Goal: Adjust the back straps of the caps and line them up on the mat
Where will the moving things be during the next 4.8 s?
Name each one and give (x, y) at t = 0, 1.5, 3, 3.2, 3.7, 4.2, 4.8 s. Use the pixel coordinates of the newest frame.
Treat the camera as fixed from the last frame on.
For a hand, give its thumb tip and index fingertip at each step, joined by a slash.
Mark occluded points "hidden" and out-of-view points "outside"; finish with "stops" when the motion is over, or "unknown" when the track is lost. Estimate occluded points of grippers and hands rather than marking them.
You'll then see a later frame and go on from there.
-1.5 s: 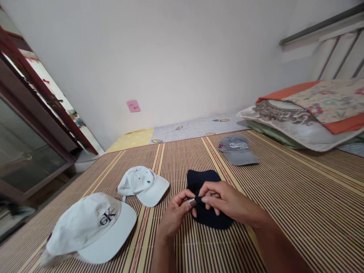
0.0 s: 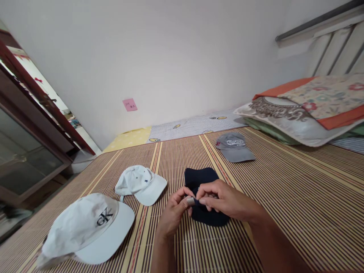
left hand: (192, 197)/(193, 200) (200, 199)/(197, 202) (201, 199)/(197, 201) (201, 199)/(197, 200) (201, 207)/(201, 200) (197, 202)/(204, 200) (200, 204)/(203, 202)
right hand: (201, 202)/(199, 206) (205, 202)/(205, 205) (211, 200)/(209, 203) stops

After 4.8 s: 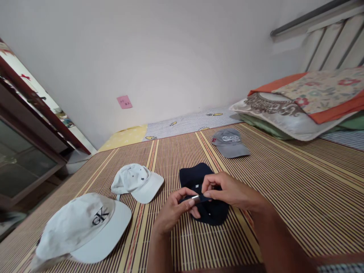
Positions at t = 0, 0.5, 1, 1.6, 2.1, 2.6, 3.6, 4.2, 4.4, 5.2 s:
navy baseball cap: (202, 193) (203, 193) (203, 193) (204, 193) (203, 193) (203, 193) (202, 195) (199, 193) (194, 192) (194, 190)
left hand: (196, 199)/(198, 198) (194, 195)/(194, 198) (192, 197)/(189, 201) (189, 198)/(187, 200) (186, 199)/(185, 202) (172, 191)/(176, 188) (180, 198)/(186, 189) (178, 195)/(182, 183) (177, 194)/(180, 181) (180, 195)/(181, 187)
right hand: (206, 195)/(206, 197) (210, 186)/(213, 193) (215, 191)/(217, 194) (215, 185)/(214, 188) (217, 180)/(215, 185) (222, 169)/(218, 170) (214, 179)/(208, 179) (210, 178)/(205, 177) (208, 178)/(201, 174) (206, 201)/(196, 186)

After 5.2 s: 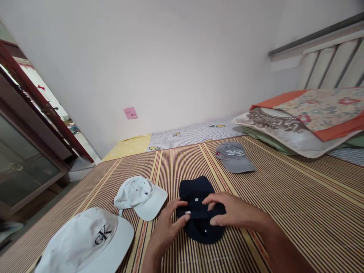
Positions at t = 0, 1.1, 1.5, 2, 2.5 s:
left hand: (186, 215)/(187, 205) (199, 219)/(193, 217) (197, 219)/(192, 217) (174, 195)/(176, 197) (184, 206)/(184, 191)
right hand: (213, 223)/(203, 205) (209, 220)/(206, 216) (207, 219)/(205, 215) (220, 184)/(216, 182) (219, 190)/(209, 183)

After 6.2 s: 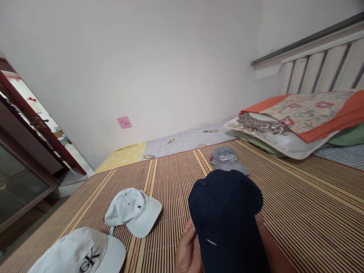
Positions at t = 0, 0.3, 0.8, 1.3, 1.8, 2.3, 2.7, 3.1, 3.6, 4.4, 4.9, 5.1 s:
navy baseball cap: (226, 220) (211, 213) (207, 219) (205, 223) (200, 226) (205, 220) (202, 222) (201, 223) (194, 224) (197, 227) (203, 225) (205, 222)
left hand: (197, 223)/(195, 215) (186, 218)/(183, 207) (179, 212)/(184, 202) (165, 215)/(175, 205) (156, 219)/(167, 207) (176, 210)/(187, 201) (171, 215)/(184, 204) (166, 216)/(184, 202) (165, 215)/(184, 203) (158, 213)/(167, 202) (167, 208)/(174, 198) (175, 207)/(183, 200)

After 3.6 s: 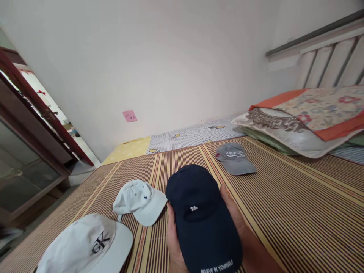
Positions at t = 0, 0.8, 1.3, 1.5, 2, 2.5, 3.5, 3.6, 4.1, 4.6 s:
navy baseball cap: (201, 216) (203, 219) (209, 217) (212, 215) (213, 216) (208, 217) (216, 189) (217, 188) (194, 177) (202, 153)
left hand: (172, 206)/(191, 196) (164, 204)/(174, 194) (174, 200)/(182, 190) (182, 199)/(191, 192) (183, 200)/(192, 194) (180, 203)/(185, 195) (208, 214)/(206, 208) (210, 214)/(205, 209) (193, 199)/(185, 195) (202, 169)/(199, 166)
right hand: (217, 184)/(192, 192) (214, 181)/(202, 184) (218, 181)/(205, 185) (222, 179)/(206, 181) (221, 179)/(204, 182) (221, 178)/(202, 180) (234, 176)/(228, 168) (234, 175)/(228, 168) (242, 175)/(235, 174) (240, 173)/(237, 174)

